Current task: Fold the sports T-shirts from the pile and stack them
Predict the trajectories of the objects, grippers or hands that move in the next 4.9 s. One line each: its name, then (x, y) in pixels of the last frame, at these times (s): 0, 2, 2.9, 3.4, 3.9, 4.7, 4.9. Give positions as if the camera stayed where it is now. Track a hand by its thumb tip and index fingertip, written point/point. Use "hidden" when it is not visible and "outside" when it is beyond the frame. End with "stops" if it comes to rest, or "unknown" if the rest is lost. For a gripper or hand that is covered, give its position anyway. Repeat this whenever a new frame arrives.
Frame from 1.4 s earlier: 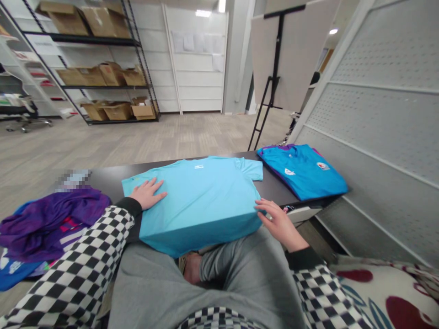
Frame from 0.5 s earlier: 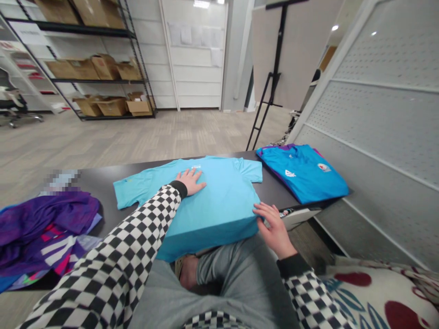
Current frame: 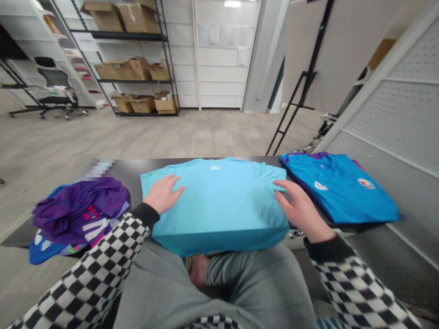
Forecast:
light blue T-shirt: (218, 205) (221, 209) (225, 205) (225, 206) (226, 207) (231, 203) (232, 204)
left hand: (183, 187)/(179, 178) (202, 156)/(200, 151) (198, 168)/(195, 163) (190, 161)/(190, 161) (206, 175)/(203, 165) (197, 184)/(199, 180) (197, 184)/(199, 180)
right hand: (276, 192)/(273, 182) (224, 200)/(228, 186) (225, 200)/(229, 189) (225, 201)/(229, 187) (225, 201)/(229, 187) (181, 249)/(182, 234) (180, 242)/(185, 238)

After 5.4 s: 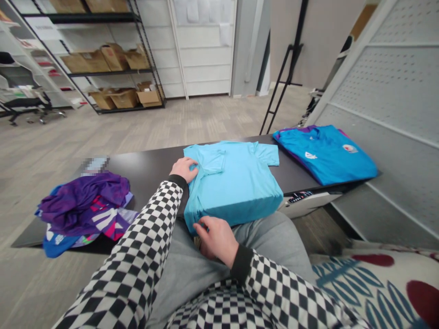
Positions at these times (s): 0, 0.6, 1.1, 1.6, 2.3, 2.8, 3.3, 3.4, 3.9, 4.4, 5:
right hand: (195, 226)/(199, 230) (188, 223)/(192, 231) (199, 220)/(203, 223) (218, 217)/(216, 220) (209, 218)/(211, 221) (203, 221)/(202, 225) (199, 225)/(198, 226) (202, 224)/(201, 229) (217, 218)/(216, 213) (221, 170)/(219, 169) (221, 166)/(223, 170)

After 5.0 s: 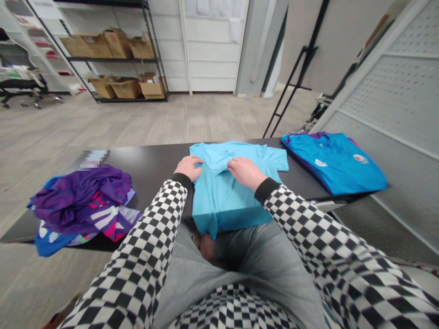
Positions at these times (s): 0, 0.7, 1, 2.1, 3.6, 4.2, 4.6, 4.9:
left hand: (198, 168)/(203, 163) (198, 165)/(192, 158) (195, 170)/(196, 163) (199, 221)/(204, 207) (204, 154)/(199, 147) (208, 155)/(202, 147) stops
right hand: (229, 168)/(230, 171) (228, 174)/(227, 171) (229, 174)/(226, 169) (228, 174)/(224, 172) (228, 175)/(225, 173) (228, 173)/(225, 172) (260, 159)/(255, 156) (277, 155)/(277, 151)

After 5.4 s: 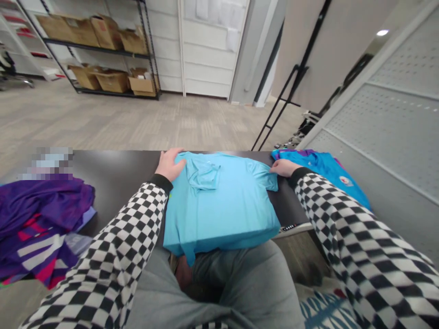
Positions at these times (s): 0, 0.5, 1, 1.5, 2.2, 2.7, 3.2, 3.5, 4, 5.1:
light blue T-shirt: (219, 203) (218, 201) (209, 204) (212, 203) (210, 203) (208, 204) (208, 203) (208, 205) (210, 201) (212, 212)
left hand: (184, 160)/(186, 149) (201, 180)/(208, 178) (187, 162)/(192, 165) (206, 185)/(207, 185) (200, 170)/(193, 171) (202, 165)/(199, 167) (200, 171)/(193, 176) (199, 170)/(192, 175) (201, 167)/(197, 162) (269, 245)/(260, 242)

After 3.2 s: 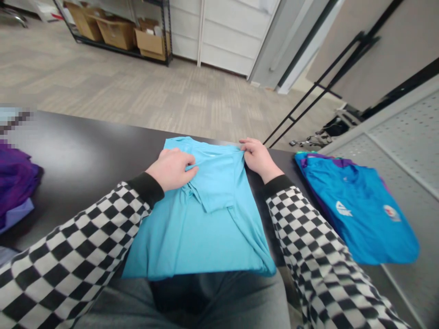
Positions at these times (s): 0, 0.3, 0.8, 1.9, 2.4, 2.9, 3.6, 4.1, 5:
light blue T-shirt: (202, 210) (202, 212) (204, 208) (203, 240) (201, 238) (198, 223) (200, 220) (197, 220) (197, 217)
left hand: (197, 168)/(188, 173) (196, 166)/(187, 171) (199, 163)/(196, 155) (280, 313)/(265, 292) (269, 300)/(257, 297) (259, 284)/(247, 296) (257, 294)/(251, 283) (234, 282)/(228, 291) (230, 300)/(224, 285)
right hand: (245, 154)/(239, 155) (247, 152)/(240, 154) (253, 148)/(246, 140) (253, 306)/(252, 306) (278, 302)/(266, 286) (222, 200)/(226, 190) (225, 179)/(221, 178) (244, 185)/(234, 177) (244, 186)/(236, 178)

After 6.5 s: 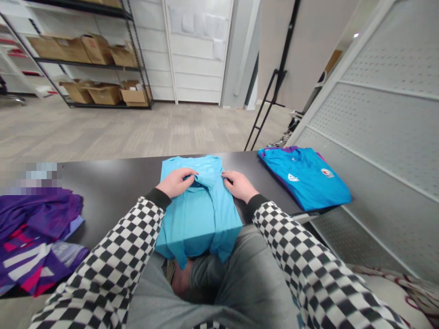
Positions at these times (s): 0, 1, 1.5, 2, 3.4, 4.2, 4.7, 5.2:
left hand: (196, 178)/(199, 178) (186, 170)/(185, 173) (184, 168)/(181, 172) (181, 168)/(178, 171) (199, 182)/(195, 169) (172, 278)/(177, 273) (165, 260)/(168, 258) (164, 258)/(167, 256)
right hand: (225, 180)/(218, 177) (218, 160)/(218, 161) (217, 157)/(217, 159) (216, 156)/(218, 158) (203, 173)/(203, 162) (223, 268)/(218, 267) (183, 245)/(179, 250) (179, 245)/(181, 253)

